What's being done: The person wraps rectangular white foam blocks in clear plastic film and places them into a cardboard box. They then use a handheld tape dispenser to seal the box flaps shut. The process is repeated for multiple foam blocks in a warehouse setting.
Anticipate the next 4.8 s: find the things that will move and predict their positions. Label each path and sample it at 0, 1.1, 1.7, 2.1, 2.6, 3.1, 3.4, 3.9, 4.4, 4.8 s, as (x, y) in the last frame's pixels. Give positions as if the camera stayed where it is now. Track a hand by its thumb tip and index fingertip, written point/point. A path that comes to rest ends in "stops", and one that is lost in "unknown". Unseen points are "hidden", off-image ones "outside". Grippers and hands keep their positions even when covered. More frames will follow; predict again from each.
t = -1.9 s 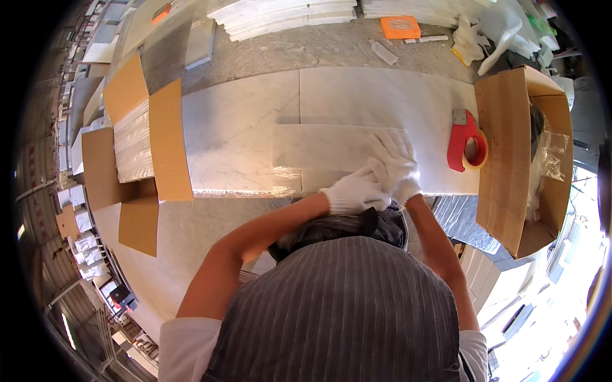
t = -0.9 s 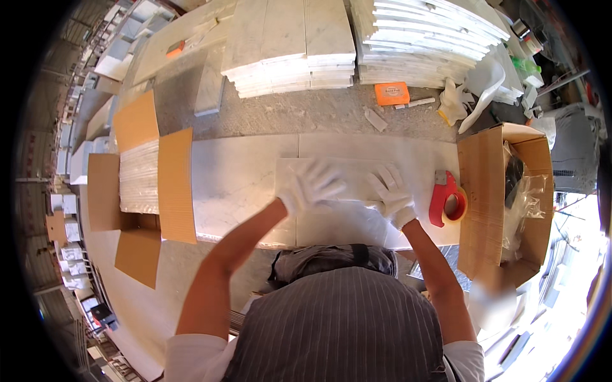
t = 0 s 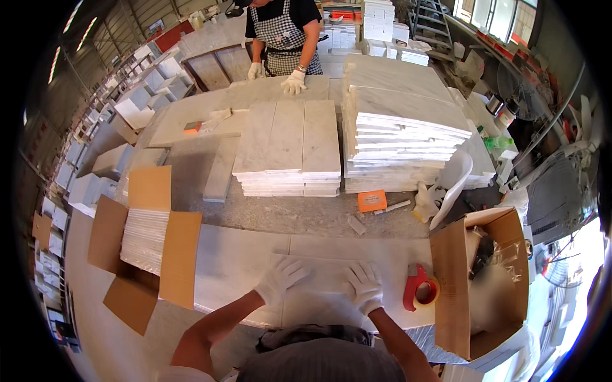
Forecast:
white marble-patterned rectangular tile: (406, 103) (421, 95) (411, 106) (352, 214) (318, 272) stops
clear plastic film: (323, 291) (320, 290) (320, 293) (320, 295) (321, 307) (325, 306) (325, 306) (325, 298) (322, 296) (317, 298)
left hand: (300, 286)/(307, 272) (397, 102)/(390, 93) (412, 113)/(400, 105) (327, 224)/(311, 206) (310, 275)/(302, 267) (320, 296)/(340, 263) (317, 295)/(341, 265) (319, 296)/(340, 265) (288, 290)/(306, 255) (281, 289)/(261, 256)
right hand: (347, 284)/(348, 272) (345, 284)/(347, 272) (346, 283)/(347, 272) (347, 287)/(348, 272) (365, 301)/(369, 291) (369, 301)/(371, 294) (368, 300)/(370, 293) (353, 294)/(372, 266) (358, 294)/(351, 256) (359, 309)/(385, 279)

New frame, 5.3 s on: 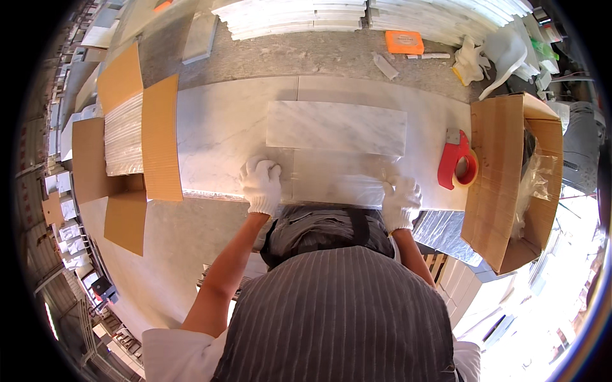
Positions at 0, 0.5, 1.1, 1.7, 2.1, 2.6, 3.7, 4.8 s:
clear plastic film: (333, 174) (325, 176) (326, 168) (348, 114) (339, 104) (332, 112) (344, 105) (345, 114)
left hand: (276, 170)/(272, 165) (281, 171)/(268, 167) (263, 137)/(273, 137) (329, 187)/(331, 166) (280, 115)/(260, 101) (270, 103)/(268, 101) (338, 130)/(341, 109) outside
right hand: (386, 184)/(393, 183) (382, 176)/(392, 172) (396, 145)/(382, 143) (344, 173)/(341, 149) (399, 134)/(422, 119) (394, 99)/(396, 101) (395, 100)/(399, 108) (398, 106)/(399, 110)

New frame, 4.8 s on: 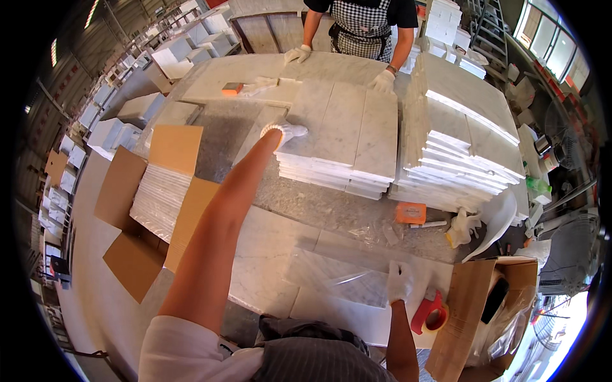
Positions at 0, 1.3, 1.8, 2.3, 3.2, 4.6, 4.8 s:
white marble-patterned rectangular tile: (304, 119) (292, 170) (356, 285) (351, 277) (343, 279) stops
clear plastic film: (349, 262) (352, 260) (363, 256) (363, 256) (358, 252) (357, 250) (353, 251)
left hand: (307, 131)/(291, 130) (262, 180)/(270, 175) (339, 284)/(335, 277) (340, 301)/(370, 270) (343, 304)/(371, 277) stops

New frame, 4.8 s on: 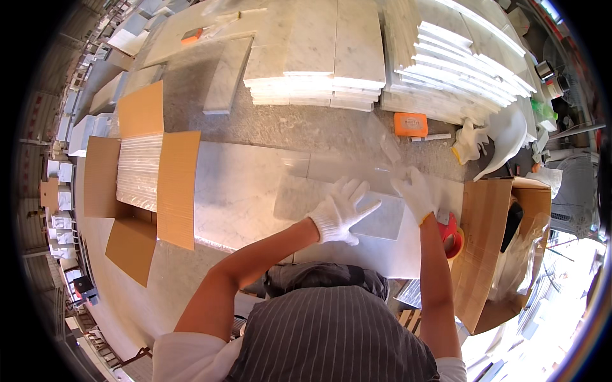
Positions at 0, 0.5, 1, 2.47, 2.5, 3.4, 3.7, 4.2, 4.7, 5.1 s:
white marble-patterned rectangular tile: (338, 207) (338, 207) (338, 207) (338, 207) (338, 207) (338, 207) (338, 207) (337, 205) (302, 255) (298, 258)
clear plastic film: (352, 174) (341, 175) (331, 211) (341, 212) (341, 212) (344, 210) (348, 207) (342, 203) (303, 253) (301, 256)
left hand: (354, 239)/(378, 201) (293, 188)/(268, 154) (285, 193)/(286, 173) (304, 218)/(321, 184) (302, 218)/(321, 185) (298, 221)/(320, 192) (302, 221)/(320, 188) (307, 183)/(300, 179) (258, 258)/(249, 255) (256, 260)/(262, 258)
right hand: (395, 179)/(400, 179) (416, 152)/(415, 142) (394, 254)/(395, 253) (369, 234)/(376, 197) (369, 234)/(376, 197) (385, 234)/(386, 210) (383, 220)/(403, 198) (388, 207)/(404, 201) (340, 236)/(355, 215) (340, 232)/(352, 207)

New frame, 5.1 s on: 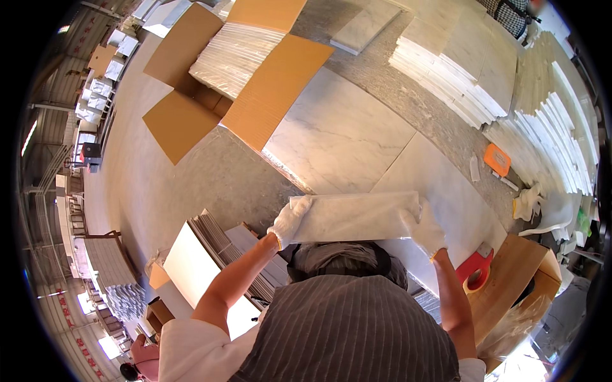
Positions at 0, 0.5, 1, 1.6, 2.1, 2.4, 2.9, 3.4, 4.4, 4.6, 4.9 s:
white marble-patterned rectangular tile: (354, 217) (360, 197) (380, 182) (381, 178) (381, 181) (384, 186) (325, 208) (167, 91) (187, 83) (184, 82) (196, 92)
clear plastic film: (354, 217) (360, 199) (379, 179) (380, 173) (380, 179) (383, 186) (319, 207) (158, 87) (185, 81) (182, 80) (194, 91)
left hand: (310, 198)/(310, 201) (322, 189)/(317, 169) (336, 181)/(333, 140) (343, 183)/(343, 128) (335, 180)/(343, 153) (334, 184)/(339, 163) (272, 208)/(285, 179) (159, 106)/(170, 80) (182, 99)/(188, 85) (185, 96)/(188, 84) (214, 102)/(223, 81)
right hand: (403, 213)/(419, 198) (406, 222)/(414, 199) (419, 221)/(437, 197) (427, 208)/(459, 184) (415, 221)/(438, 185) (419, 213)/(435, 186) (392, 251)/(411, 212) (216, 127)/(230, 85) (226, 126)/(232, 110) (223, 115)/(226, 102) (220, 123)/(225, 109)

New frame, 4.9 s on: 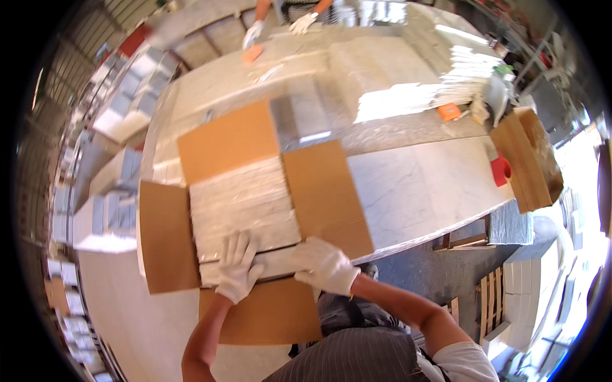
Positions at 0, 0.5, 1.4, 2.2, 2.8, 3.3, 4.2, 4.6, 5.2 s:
white marble-patterned rectangular tile: (268, 265) (254, 273) (254, 273) (254, 273) (254, 273) (254, 273) (254, 273) (254, 273) (250, 279)
clear plastic film: (268, 265) (254, 273) (254, 273) (254, 273) (254, 273) (254, 273) (254, 273) (254, 273) (250, 279)
small white foam strip: hidden hidden hidden (491, 110) (476, 128) (438, 181) (304, 273) (308, 256) (243, 226)
left hand: (261, 267)/(255, 241) (431, 266)/(427, 261) (504, 125)/(493, 113) (497, 109)/(496, 109) (473, 126)/(470, 123) (434, 217)/(414, 206) (238, 269)/(230, 258) (248, 254)/(238, 232) (252, 261)/(241, 241)
right hand: (300, 274)/(295, 258) (429, 271)/(427, 259) (526, 178)/(524, 169) (491, 100)/(489, 98) (496, 103)/(486, 88) (443, 195)/(436, 187) (305, 275)/(302, 279) (313, 259)/(304, 264) (258, 232)/(251, 221)

